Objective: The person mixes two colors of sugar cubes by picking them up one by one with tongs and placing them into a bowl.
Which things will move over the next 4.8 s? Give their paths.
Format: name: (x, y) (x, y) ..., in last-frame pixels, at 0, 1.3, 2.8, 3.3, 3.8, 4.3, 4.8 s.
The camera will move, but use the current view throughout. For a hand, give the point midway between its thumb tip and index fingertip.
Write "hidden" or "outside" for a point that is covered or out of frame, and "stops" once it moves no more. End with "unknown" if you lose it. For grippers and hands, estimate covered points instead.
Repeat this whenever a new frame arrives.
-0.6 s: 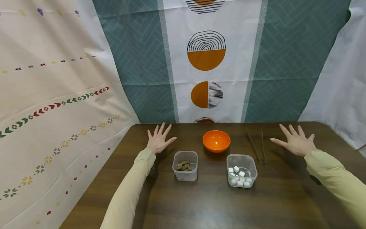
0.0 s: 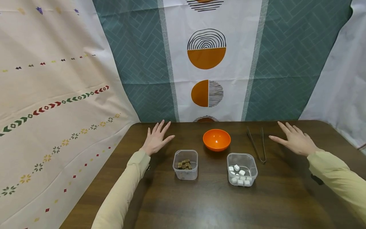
metal tongs: (259, 146) (259, 146) (259, 146) (259, 146) (256, 142) (261, 138) (265, 135)
right hand: (275, 129) (264, 131) (256, 142) (256, 144) (257, 144) (265, 140) (267, 137)

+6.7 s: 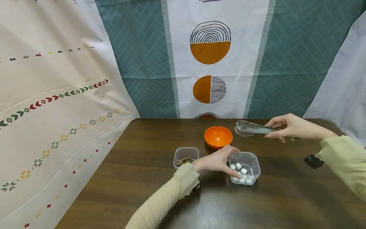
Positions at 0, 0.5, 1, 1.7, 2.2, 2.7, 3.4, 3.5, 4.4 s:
metal tongs: (263, 130) (264, 144) (258, 153) (254, 156) (253, 157) (252, 157) (251, 157) (252, 157) (258, 154)
right hand: (266, 132) (268, 144) (261, 157) (258, 159) (262, 158) stops

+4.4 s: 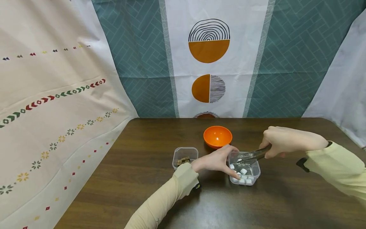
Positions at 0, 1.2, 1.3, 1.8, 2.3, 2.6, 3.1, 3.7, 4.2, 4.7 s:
metal tongs: (257, 154) (248, 128) (244, 129) (233, 133) (231, 135) (231, 134) (240, 131) (255, 132) (258, 146) (253, 154)
white sugar cube: (240, 160) (229, 129) (226, 131) (219, 133) (217, 135) (217, 140) stops
right hand: (262, 157) (250, 130) (246, 130) (236, 134) (234, 135) (234, 134) (243, 132) (259, 133) (262, 146) (258, 155)

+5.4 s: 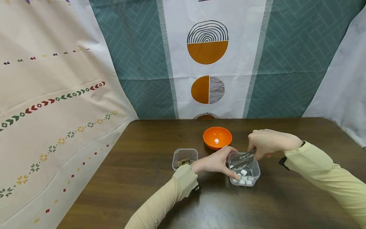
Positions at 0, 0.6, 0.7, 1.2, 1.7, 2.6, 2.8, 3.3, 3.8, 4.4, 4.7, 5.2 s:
metal tongs: (247, 158) (246, 159) (246, 159) (246, 159) (248, 159) (259, 154) (261, 150) (260, 137) (244, 133) (235, 135) (235, 136) (241, 132)
white sugar cube: (231, 167) (231, 167) (231, 167) (231, 167) (232, 166) (238, 160) (239, 155) (239, 140) (226, 135) (218, 139) (219, 143) (219, 143)
right hand: (252, 160) (253, 160) (253, 160) (252, 161) (253, 161) (264, 154) (266, 152) (266, 137) (248, 133) (238, 136) (237, 136) (244, 133)

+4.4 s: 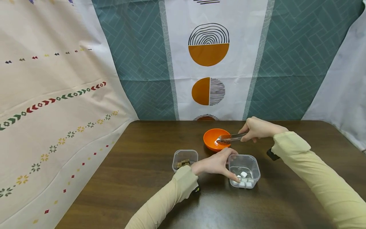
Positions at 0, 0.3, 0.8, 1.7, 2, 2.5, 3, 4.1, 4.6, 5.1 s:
metal tongs: (236, 137) (235, 138) (241, 134) (257, 138) (261, 147) (256, 160) (253, 162) stops
white sugar cube: (244, 174) (244, 174) (244, 174) (244, 174) (244, 174) (244, 174) (244, 174) (244, 174) (243, 170) (240, 167)
right hand: (238, 138) (237, 138) (244, 134) (263, 139) (266, 148) (263, 161) (266, 161) (263, 159) (265, 160) (260, 165)

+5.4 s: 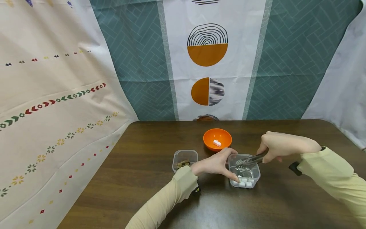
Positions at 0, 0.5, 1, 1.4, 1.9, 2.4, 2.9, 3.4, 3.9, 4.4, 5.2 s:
metal tongs: (255, 159) (258, 157) (262, 151) (259, 139) (244, 135) (234, 139) (233, 140) (239, 136) (248, 136) (263, 143) (256, 158)
white sugar cube: (239, 163) (239, 160) (241, 154) (238, 142) (227, 136) (219, 140) (216, 145) stops
right hand: (259, 160) (261, 159) (267, 152) (263, 140) (247, 136) (237, 140) (236, 141) (242, 137) (252, 138) (267, 144) (261, 160)

